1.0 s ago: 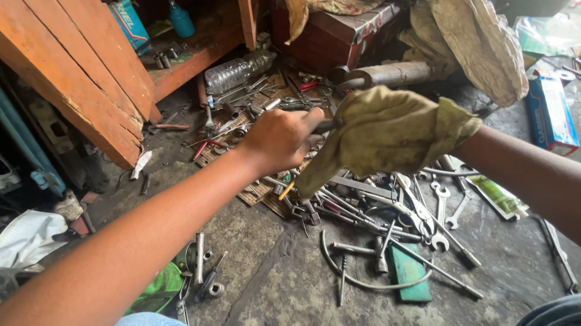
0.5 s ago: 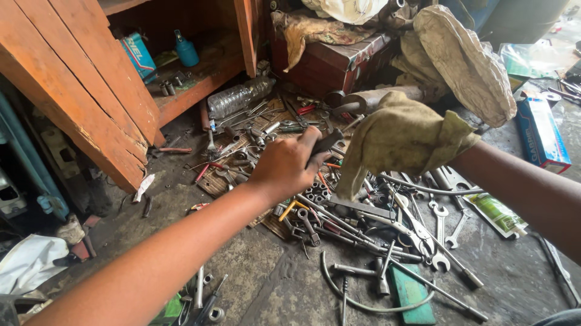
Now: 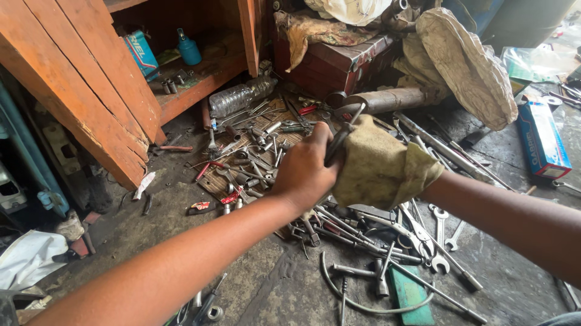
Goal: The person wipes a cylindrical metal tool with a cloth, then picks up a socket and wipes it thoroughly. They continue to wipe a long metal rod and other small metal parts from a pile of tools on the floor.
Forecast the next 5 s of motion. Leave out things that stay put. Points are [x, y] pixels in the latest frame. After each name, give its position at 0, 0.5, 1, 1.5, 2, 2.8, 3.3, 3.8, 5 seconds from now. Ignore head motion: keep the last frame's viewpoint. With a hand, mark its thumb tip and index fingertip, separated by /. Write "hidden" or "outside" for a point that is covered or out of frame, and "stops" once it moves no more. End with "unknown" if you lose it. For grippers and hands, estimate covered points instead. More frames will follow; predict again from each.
olive-green cloth rag: [381, 168] [384, 168] [385, 164] [378, 166] [382, 155] [390, 147] [395, 131] [406, 136] [388, 151]
dark cylindrical metal tool with silver shaft: [339, 139] [341, 144] [344, 156] [349, 147] [353, 137] hidden hidden [349, 130] [340, 118]
left hand: [338, 152]/[331, 150] [351, 153]/[334, 151] [343, 162]/[341, 150] [351, 141]/[337, 152] [352, 124]/[358, 146] [359, 118]/[352, 145] [368, 115]/[353, 126] [341, 112]/[350, 139] [336, 128]/[337, 138]
right hand: [357, 158]/[342, 141] [363, 152]/[353, 144] [364, 164]/[354, 148] [356, 146]/[353, 148] [357, 147]/[350, 144] [366, 134]/[358, 130] [359, 127]/[355, 119] [368, 136]/[351, 130] [352, 141]/[339, 141]

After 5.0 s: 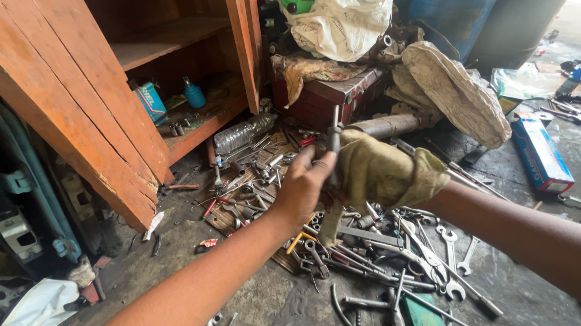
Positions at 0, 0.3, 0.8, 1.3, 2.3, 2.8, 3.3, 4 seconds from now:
olive-green cloth rag: [381, 174] [387, 175] [381, 169] [376, 198] [386, 193] [372, 190] [370, 198] [385, 195]
dark cylindrical metal tool with silver shaft: [333, 147] [344, 153] [358, 135] [337, 160] [352, 154] [335, 153] [335, 169] [339, 161]
left hand: [330, 156]/[332, 165] [354, 170]/[337, 160] [334, 184]/[329, 149] [330, 153]/[342, 155] [352, 137]/[358, 137] [316, 134]/[323, 136] [335, 150]/[318, 159] [339, 145]/[329, 154]
right hand: [346, 167]/[334, 168] [351, 165]/[345, 152] [354, 167]/[356, 162] [343, 186]/[344, 183] [369, 187]/[358, 186] [351, 201]/[337, 174] [355, 190]/[343, 182] [368, 186]/[348, 170]

